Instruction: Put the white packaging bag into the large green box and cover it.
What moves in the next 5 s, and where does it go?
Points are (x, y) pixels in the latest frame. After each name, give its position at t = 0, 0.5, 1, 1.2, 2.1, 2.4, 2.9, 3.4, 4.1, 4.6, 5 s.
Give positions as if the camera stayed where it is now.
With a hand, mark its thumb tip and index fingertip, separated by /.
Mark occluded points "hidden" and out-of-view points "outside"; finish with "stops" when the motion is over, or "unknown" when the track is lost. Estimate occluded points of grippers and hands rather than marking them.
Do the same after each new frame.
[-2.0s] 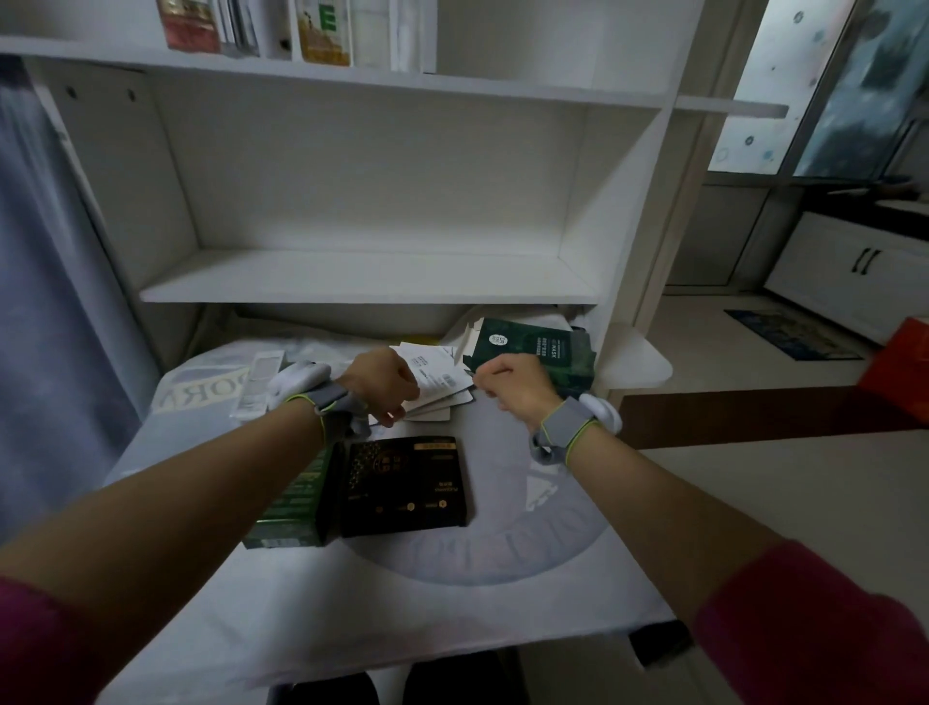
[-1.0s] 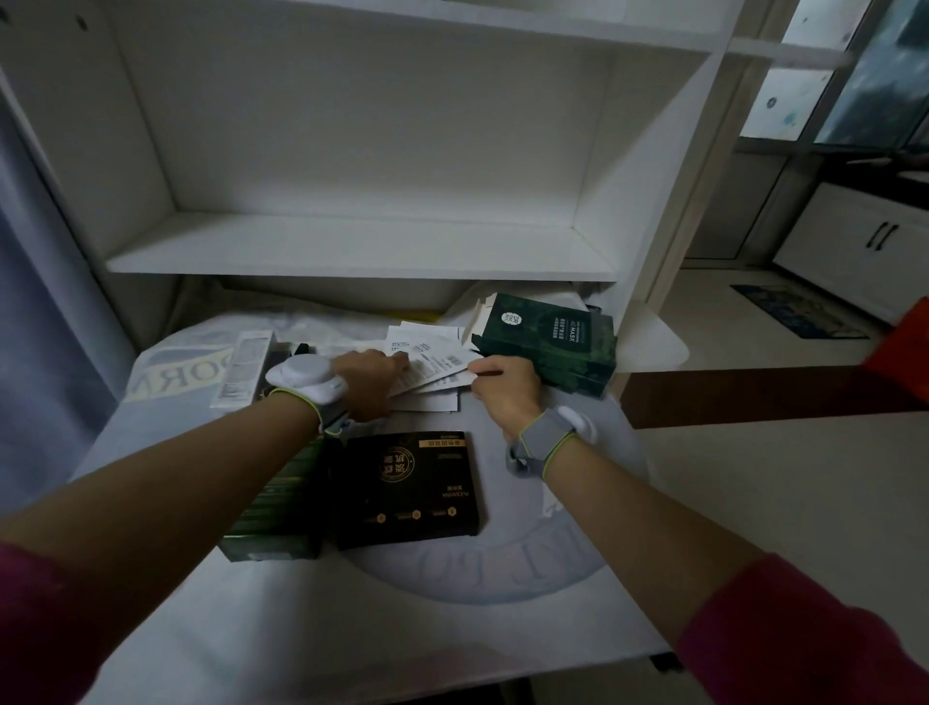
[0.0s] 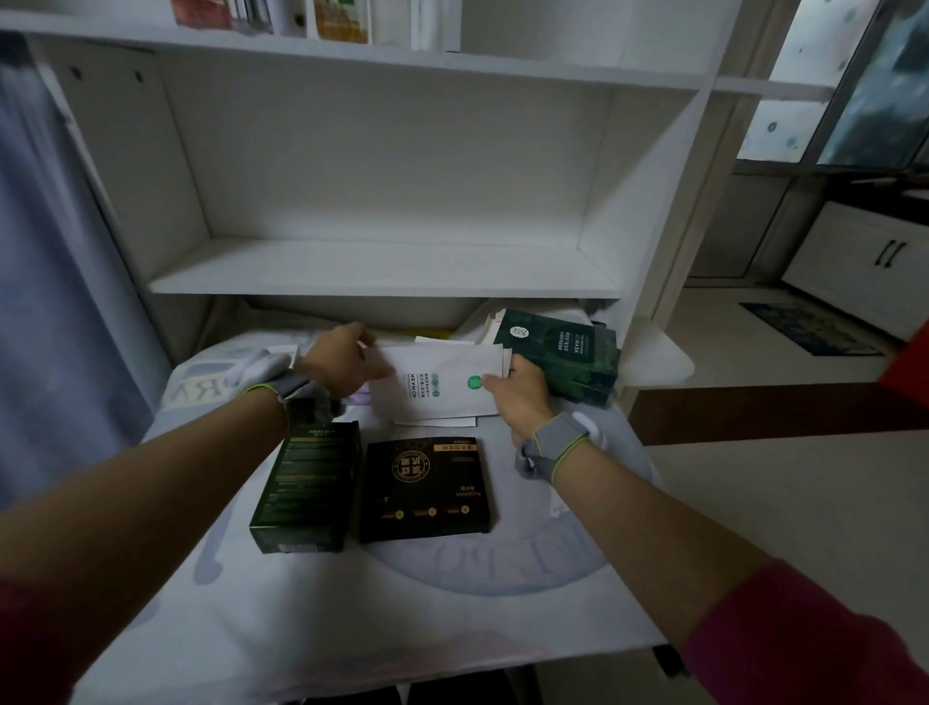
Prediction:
white face mask packets (first bunch): (438, 382) (437, 385) (445, 361) (437, 360) (424, 337) (439, 345) (448, 368) (432, 364) (380, 177) (444, 193) (486, 187)
large green mask box with flap: (546, 340) (546, 340) (546, 340) (546, 340) (537, 341) (536, 339) (531, 361) (513, 373) (480, 343) (482, 365) (476, 363)
left hand: (390, 368)/(374, 346) (376, 383)/(371, 384) (414, 363)/(390, 306) (434, 370)/(424, 324) (435, 338)/(414, 337) (453, 342)/(434, 339) (449, 360)/(431, 358) (439, 355)/(421, 355) (386, 173)/(383, 167) (443, 193)/(443, 195) (486, 198)/(493, 189)
right hand: (482, 381)/(479, 367) (481, 396)/(476, 376) (490, 357)/(482, 338) (473, 343)/(469, 337) (501, 359)/(525, 305) (500, 342)/(534, 317) (498, 347)/(550, 329) (505, 339)/(523, 345) (517, 335)/(517, 312) (510, 295)/(523, 292) (513, 288)/(532, 287)

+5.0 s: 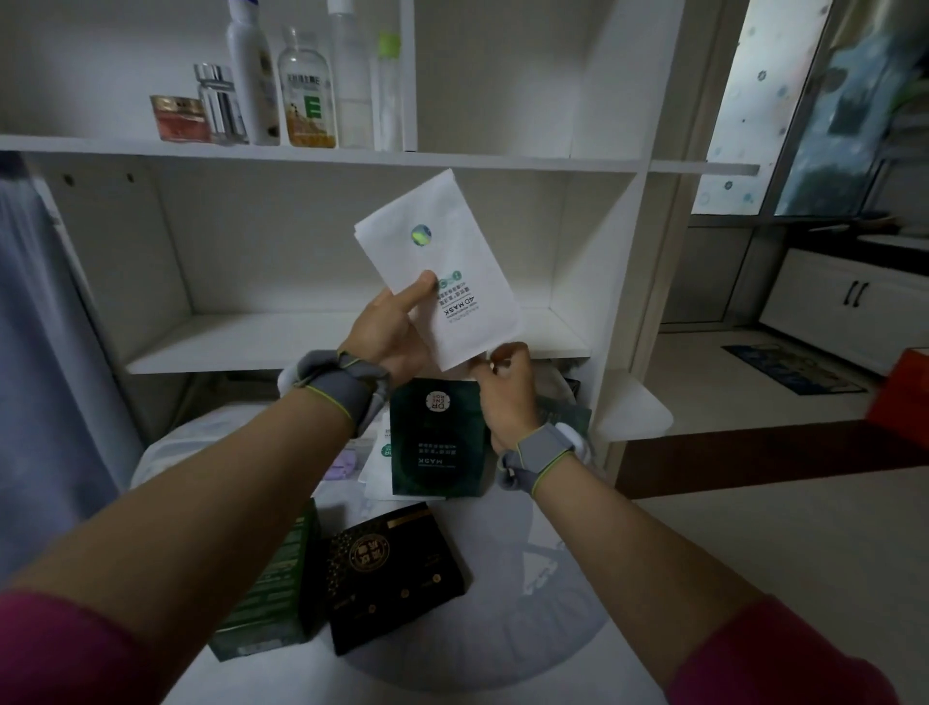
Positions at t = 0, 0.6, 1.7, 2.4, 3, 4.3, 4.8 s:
white face mask packets (first bunch): (440, 270) (412, 307) hidden hidden hidden hidden hidden
white face mask packets (second bunch): (380, 465) (380, 465) (380, 465) (411, 455) (412, 452) (399, 434) (388, 428)
large green mask box with flap: (438, 436) (435, 446) (444, 418) (483, 430) (486, 431) (487, 437) (487, 441)
left hand: (439, 281)/(448, 271) (402, 315)/(406, 307) (372, 327)/(381, 323) (384, 441)/(382, 445) (402, 450)/(390, 449) (396, 418)/(389, 407) (382, 439)/(388, 418)
right hand: (475, 358)/(492, 358) (473, 363)/(458, 352) (495, 349)/(473, 334) (505, 357)/(499, 340) (509, 359)/(503, 343) (525, 370)/(519, 352) (529, 373)/(523, 356)

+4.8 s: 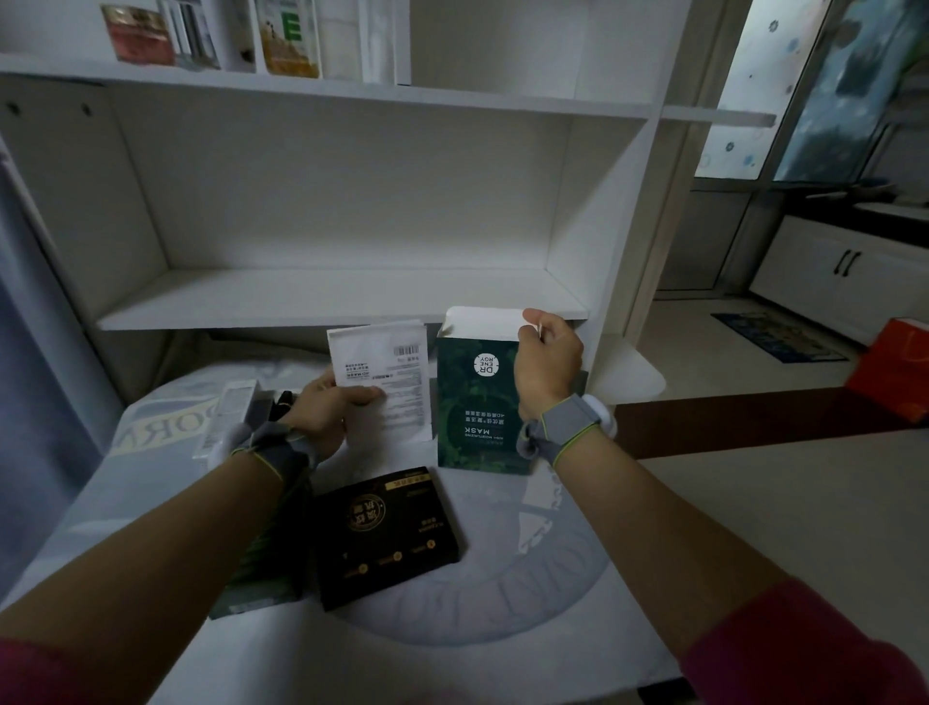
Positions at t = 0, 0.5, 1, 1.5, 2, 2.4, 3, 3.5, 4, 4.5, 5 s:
white face mask packets (second bunch): (382, 387) (346, 318) (369, 208) (439, 264) (427, 275) (452, 302) (458, 335) (457, 348) (454, 355) hidden hidden
large green mask box with flap: (483, 401) (464, 405) (451, 414) stops
left hand: (374, 399)/(380, 378) (354, 334)/(348, 320) (384, 241)/(384, 213) (439, 290)/(441, 272) (426, 300)/(427, 280) (445, 326)/(449, 301) (428, 281)/(439, 294) (425, 311)/(428, 333) (426, 350)/(427, 344) (426, 340)/(418, 333) (405, 351)/(409, 344)
right hand: (528, 333)/(522, 314) (511, 337)/(493, 322) (489, 355)/(473, 332) (481, 365)/(487, 373) (492, 372)/(474, 350) (500, 368)/(490, 364) (498, 365)/(505, 365) (489, 296)/(474, 323) (481, 339)/(477, 354) (479, 347)/(473, 332) (492, 347)/(475, 327)

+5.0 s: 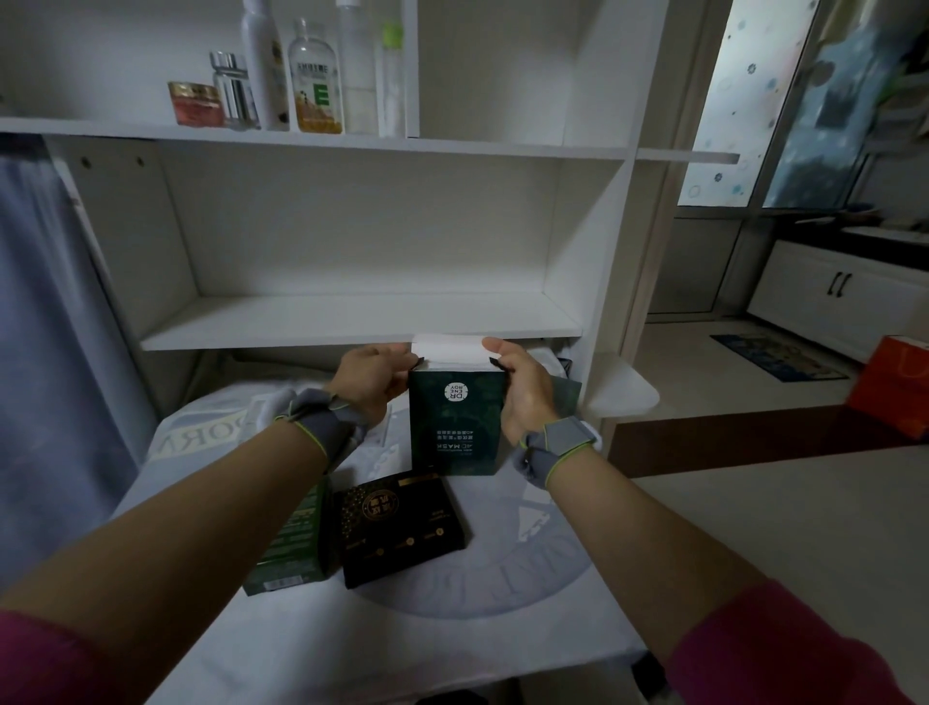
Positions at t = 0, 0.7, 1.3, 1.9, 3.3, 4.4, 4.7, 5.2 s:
large green mask box with flap: (456, 419) (455, 419) (456, 418) (456, 420) (455, 413) (497, 381) (503, 392) (504, 393)
left hand: (416, 361)/(420, 355) (428, 353)/(429, 348) (422, 363)/(424, 349) (421, 364)/(425, 349) (425, 423)/(417, 400) (482, 384)/(481, 402) (490, 394)/(489, 414) (488, 389)/(492, 404)
right hand: (491, 357)/(476, 339) (502, 358)/(485, 348) (487, 365)/(473, 351) (476, 365)/(469, 354) (481, 423)/(495, 409) (531, 357)/(527, 367) (534, 366)/(532, 378) (517, 356)/(534, 376)

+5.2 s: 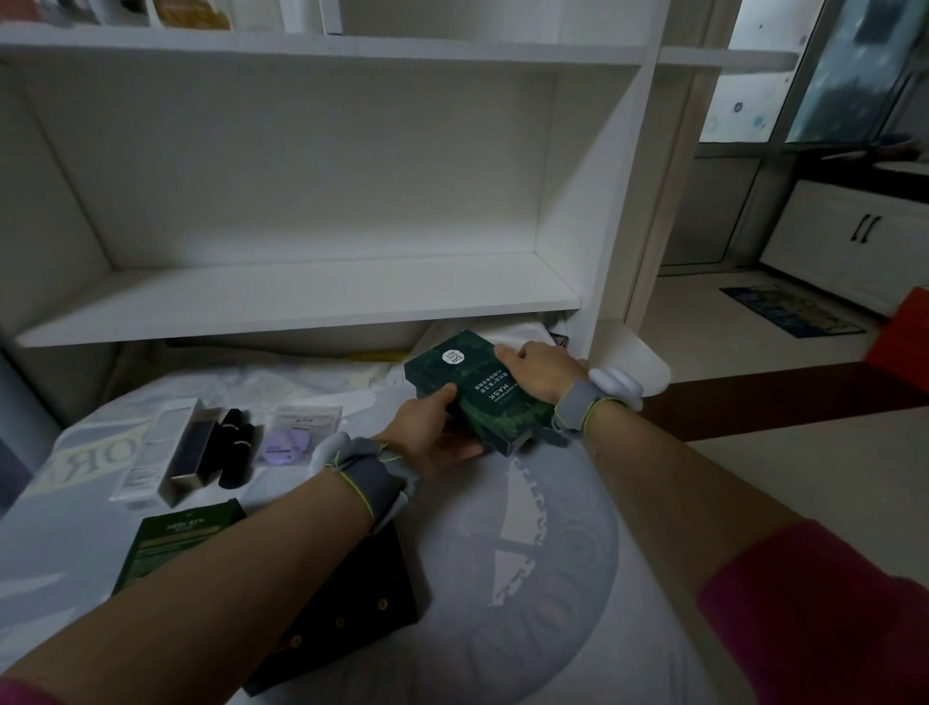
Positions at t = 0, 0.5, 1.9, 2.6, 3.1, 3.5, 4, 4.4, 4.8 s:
large green mask box with flap: (480, 390) (463, 402) (438, 403) (434, 425) (431, 430) (432, 429) (428, 427) (411, 411) (407, 389)
pair of large green mask boxes: (508, 429) (510, 443) (409, 367) (393, 408) (382, 428) (387, 416) (390, 401) (392, 444) (223, 534)
left hand: (457, 389)/(463, 407) (443, 383)/(448, 400) (412, 418)/(414, 337) (399, 438)/(405, 340) (394, 448)/(415, 375) (395, 454)/(409, 382) (400, 453)/(404, 393) (388, 411)/(378, 385) (392, 381)/(373, 367)
right hand: (497, 341)/(520, 363) (486, 354)/(515, 385) (453, 386)/(465, 354) (458, 417)/(480, 353) (435, 446)/(467, 363) (450, 463)/(475, 381) (450, 462)/(473, 397) (417, 445)/(461, 392) (426, 392)/(457, 365)

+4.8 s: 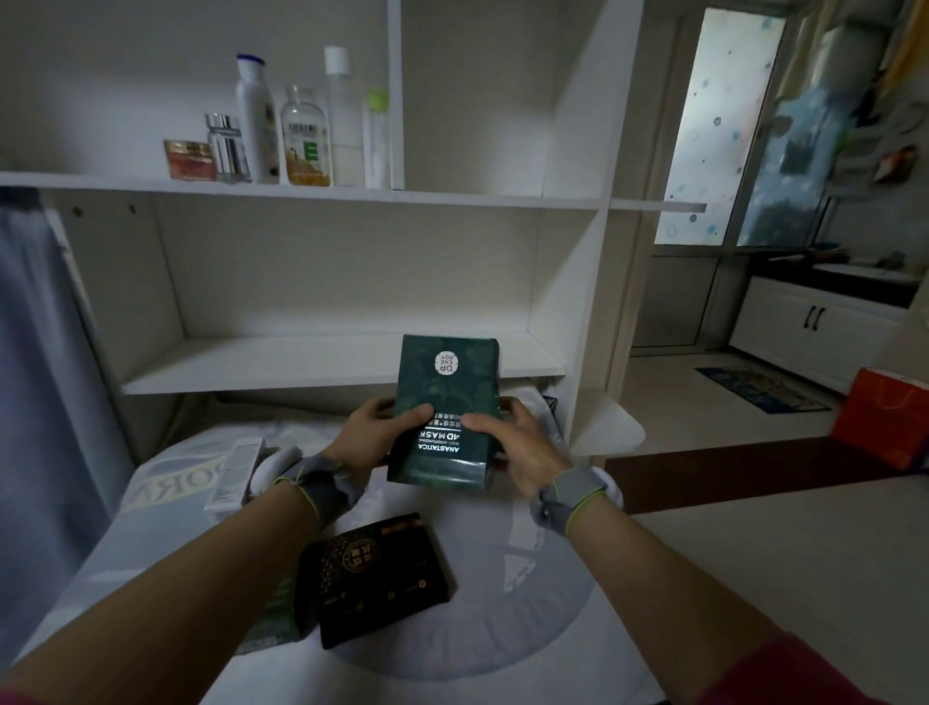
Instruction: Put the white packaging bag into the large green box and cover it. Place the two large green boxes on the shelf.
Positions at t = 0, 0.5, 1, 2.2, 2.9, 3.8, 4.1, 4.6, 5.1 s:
large green mask box with flap: (443, 422) (447, 385) (444, 339) (454, 81) (454, 113) (452, 121) (451, 121) (450, 114) (450, 114)
pair of large green mask boxes: (444, 407) (388, 382) (375, 337) (408, 63) (423, 102) (424, 120) stops
left hand: (437, 411)/(418, 406) (442, 381)/(432, 390) (437, 329)/(402, 336) (459, 105)/(398, 89) (439, 117)/(396, 96) (402, 157)/(400, 148) (401, 148)/(395, 145) (392, 159)/(379, 148) (369, 177)/(363, 181)
right hand: (458, 422)/(477, 407) (468, 355)/(452, 372) (484, 299)/(457, 322) (441, 157)/(452, 122) (432, 152)/(453, 121) (434, 163)/(452, 132) (435, 157)/(465, 126) (452, 149)/(478, 142) (438, 163)/(448, 178)

